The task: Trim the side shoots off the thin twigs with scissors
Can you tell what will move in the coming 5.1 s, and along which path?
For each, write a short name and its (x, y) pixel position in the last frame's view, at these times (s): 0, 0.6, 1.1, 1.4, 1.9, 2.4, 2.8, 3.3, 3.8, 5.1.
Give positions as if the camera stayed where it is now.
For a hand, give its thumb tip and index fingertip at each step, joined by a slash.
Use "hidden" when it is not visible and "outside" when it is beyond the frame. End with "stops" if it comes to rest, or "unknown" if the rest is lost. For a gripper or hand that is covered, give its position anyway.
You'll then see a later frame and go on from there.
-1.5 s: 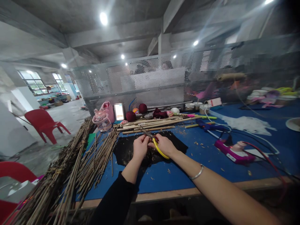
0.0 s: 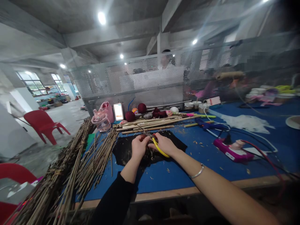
yellow-handled scissors: (156, 144) (155, 136) (157, 143) stops
long thin twig: (144, 132) (143, 126) (146, 132) (145, 132) (146, 134) (146, 132) (145, 131) (146, 131) (145, 131) (146, 133)
left hand: (149, 137)/(149, 137) (148, 130)/(149, 133) (151, 137)/(152, 138) (150, 137)/(150, 141) (148, 136)/(151, 141) (150, 138)/(152, 141) (152, 138)/(154, 142) (152, 139)/(154, 144) stops
right hand: (149, 145)/(154, 139) (148, 138)/(153, 131) (151, 146)/(155, 140) (151, 147)/(156, 142) (152, 145)/(156, 141) (152, 143)/(156, 140) (152, 146)/(155, 138) (151, 145)/(155, 139) (150, 147)/(156, 141) (151, 148)/(154, 140)

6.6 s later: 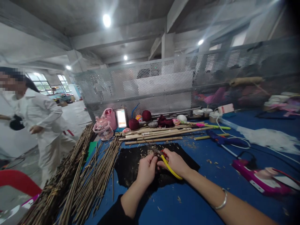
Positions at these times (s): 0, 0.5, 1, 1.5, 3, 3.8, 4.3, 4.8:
yellow-handled scissors: (164, 160) (163, 160) (163, 162) (163, 161) (162, 161) (163, 159) (163, 159) (175, 149)
long thin twig: (152, 148) (152, 148) (153, 149) (152, 148) (152, 147) (152, 147) (151, 147) (168, 135)
left hand: (157, 157)/(161, 162) (154, 154)/(158, 157) (158, 156)/(163, 164) (157, 156)/(160, 163) (156, 157)/(158, 159) (156, 155)/(157, 155) (156, 155)/(156, 156) unknown
right hand: (158, 163)/(164, 159) (159, 165)/(162, 157) (157, 166)/(162, 158) (157, 164)/(162, 158) (157, 165)/(164, 158) (157, 162)/(165, 161) (158, 161)/(165, 160) (168, 144)/(173, 149)

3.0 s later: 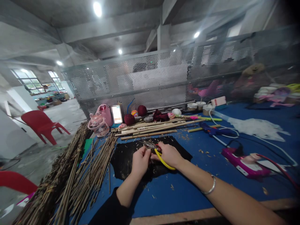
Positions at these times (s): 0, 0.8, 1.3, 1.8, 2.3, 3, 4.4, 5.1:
yellow-handled scissors: (157, 153) (158, 151) (158, 151) (170, 142) stops
long thin twig: (147, 141) (147, 141) (146, 141) (163, 128) (164, 127) (161, 129) (163, 128) (164, 127)
right hand: (152, 157)/(159, 151) (152, 154)/(159, 153) (153, 154)/(159, 152) (162, 137)/(167, 141) (164, 136)/(168, 140) (162, 139)/(166, 141) (163, 138)/(167, 141) (163, 137)/(168, 141)

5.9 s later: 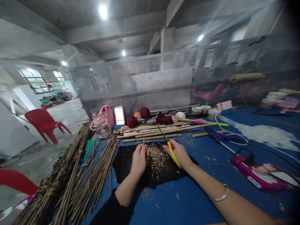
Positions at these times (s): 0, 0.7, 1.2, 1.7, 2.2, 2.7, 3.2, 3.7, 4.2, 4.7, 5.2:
yellow-handled scissors: (172, 152) (166, 154) (165, 154) (162, 158) (162, 157) (162, 158) (162, 158) (161, 158) (162, 158) (161, 158) (176, 147)
long thin twig: (163, 134) (154, 140) (153, 141) (150, 144) (150, 143) (150, 144) (149, 144) (149, 144) (149, 144) (149, 145) (169, 131)
short twig piece: (143, 142) (148, 144) (148, 144) (150, 148) (152, 151) (152, 150) (152, 152) (152, 152) (154, 152) (148, 148) (146, 142)
left hand: (145, 146)/(147, 148) (151, 149)/(152, 147) (153, 150)/(153, 147) (153, 151)/(156, 156) (156, 153)/(159, 159) (155, 152)/(159, 159) (154, 153)/(158, 160) (154, 153)/(158, 159) (155, 153)/(160, 160) (151, 150)/(153, 151) (150, 146)/(149, 151)
right hand: (164, 146)/(169, 149) (160, 153)/(164, 153) (159, 155)/(164, 153) (157, 163)/(159, 152) (157, 162)/(159, 152) (157, 163)/(160, 151) (156, 164)/(162, 154) (155, 163)/(160, 154) (156, 163)/(162, 155) (156, 161)/(160, 153) (167, 142)/(171, 141)

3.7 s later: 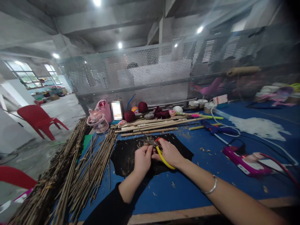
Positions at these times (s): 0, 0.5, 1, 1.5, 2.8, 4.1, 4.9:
yellow-handled scissors: (158, 151) (160, 150) (159, 150) (173, 140) (170, 143) (159, 153) (160, 152)
long thin twig: (147, 137) (147, 137) (146, 138) (166, 125) (162, 127) (147, 137) (149, 137)
short twig piece: (150, 144) (151, 145) (145, 141) (143, 136) hidden hidden hidden
left hand: (152, 146)/(156, 151) (153, 146)/(157, 152) (148, 143)/(151, 144) (148, 139)/(147, 144) (147, 134)/(148, 136) (152, 145)/(151, 147) (154, 146)/(154, 149)
right hand: (153, 155)/(158, 146) (153, 155)/(159, 147) (153, 153)/(157, 146) (164, 135)/(168, 134) (163, 138)/(165, 136) (152, 157)/(156, 147) (152, 156)/(158, 147)

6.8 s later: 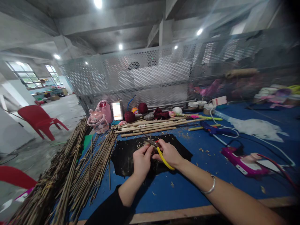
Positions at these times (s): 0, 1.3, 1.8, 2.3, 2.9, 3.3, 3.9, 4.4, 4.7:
long thin twig: (147, 137) (152, 132) (150, 132) (148, 135) (146, 133) (146, 133) (147, 135) stops
left hand: (153, 147)/(155, 148) (154, 140)/(157, 140) (153, 145)/(155, 141) (151, 144)/(154, 144) (149, 142)/(153, 143) (151, 142)/(156, 144) (151, 143)/(154, 147) (151, 142)/(153, 144) (151, 143)/(152, 140)
right hand: (152, 157)/(158, 148) (154, 144)/(157, 138) (155, 149)/(158, 142) (154, 149)/(159, 146) (152, 151)/(156, 141) stops

